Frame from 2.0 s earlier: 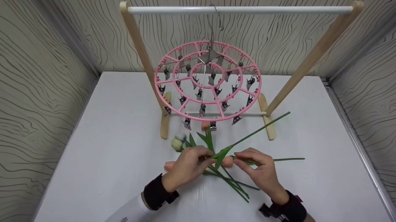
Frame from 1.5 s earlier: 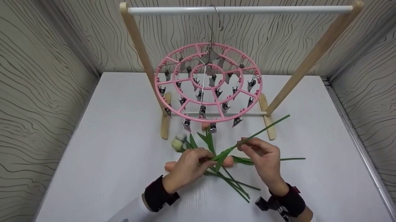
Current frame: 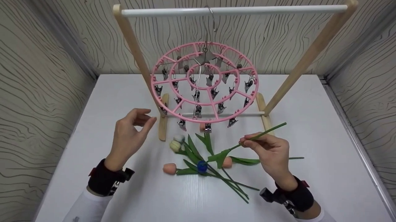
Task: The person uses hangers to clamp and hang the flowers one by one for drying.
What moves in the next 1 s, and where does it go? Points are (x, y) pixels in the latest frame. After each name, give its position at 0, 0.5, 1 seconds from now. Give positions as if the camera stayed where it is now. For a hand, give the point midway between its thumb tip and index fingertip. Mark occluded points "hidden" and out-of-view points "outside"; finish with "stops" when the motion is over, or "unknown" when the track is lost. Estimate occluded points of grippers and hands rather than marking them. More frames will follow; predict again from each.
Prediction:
left hand: (160, 122) (169, 113) (172, 114)

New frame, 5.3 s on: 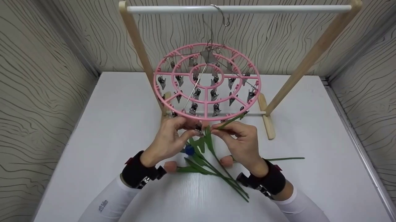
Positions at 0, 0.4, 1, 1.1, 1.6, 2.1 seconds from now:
blue artificial tulip: hidden (205, 133) (203, 132) (202, 133) (195, 132) (185, 128)

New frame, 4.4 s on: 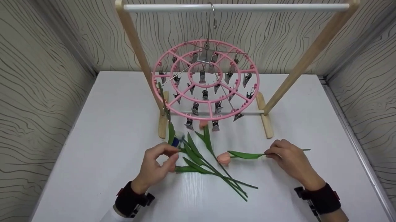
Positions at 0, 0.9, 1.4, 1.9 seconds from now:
peach artificial tulip: (262, 155) (246, 155) (235, 156) (232, 148)
left hand: (184, 158) (222, 166) (228, 172) (227, 167)
right hand: (271, 161) (256, 156) (243, 158) (242, 160)

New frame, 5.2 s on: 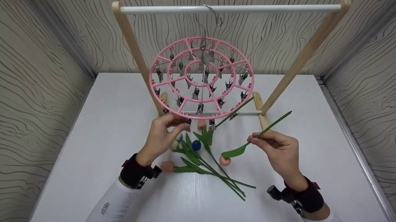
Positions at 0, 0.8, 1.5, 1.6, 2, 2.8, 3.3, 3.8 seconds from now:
peach artificial tulip: (249, 142) (232, 144) (208, 134) (205, 134) (202, 133) (200, 132) stops
right hand: (259, 144) (240, 146) (213, 138) (211, 137) (209, 135) (206, 133) stops

